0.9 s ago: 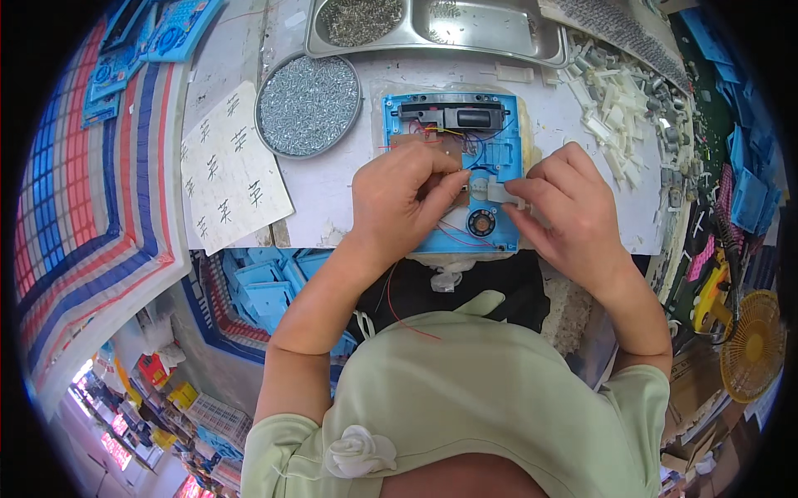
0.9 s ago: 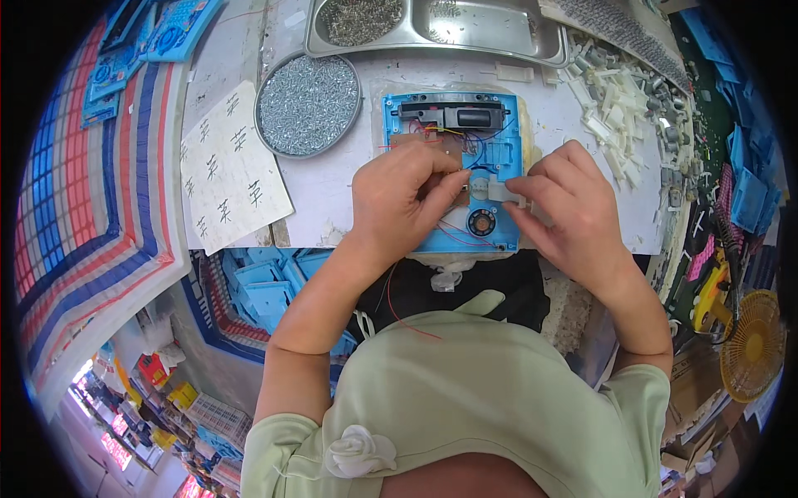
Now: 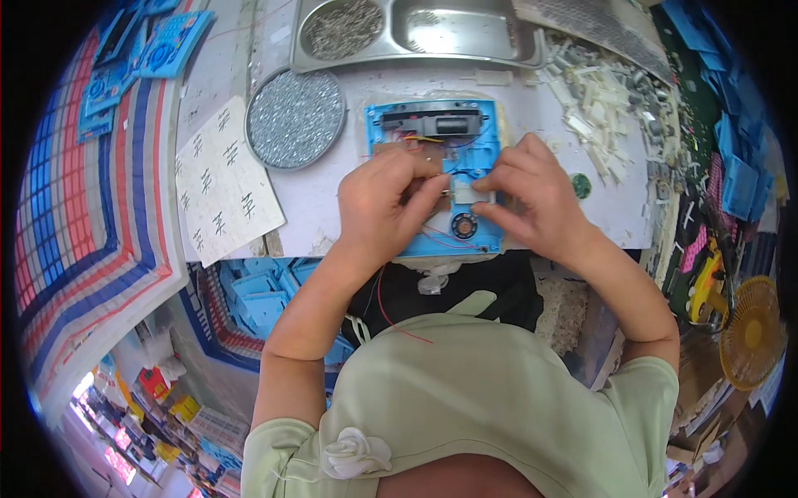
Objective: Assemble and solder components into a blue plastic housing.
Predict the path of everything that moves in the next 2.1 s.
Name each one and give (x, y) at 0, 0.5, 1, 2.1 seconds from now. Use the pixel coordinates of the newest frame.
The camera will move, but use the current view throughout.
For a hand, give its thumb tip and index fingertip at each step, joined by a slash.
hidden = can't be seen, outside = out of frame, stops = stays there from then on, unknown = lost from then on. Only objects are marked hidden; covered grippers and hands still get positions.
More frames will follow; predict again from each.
small grey motor: hidden (661, 181) (635, 167) (614, 180)
left hand: (440, 181)/(429, 178) (421, 180)/(413, 181) (514, 202)/(517, 168) (531, 15)/(515, 8)
right hand: (483, 211)/(486, 189) (650, 174)/(660, 171) (631, 181)/(643, 166) (618, 196)/(617, 158)

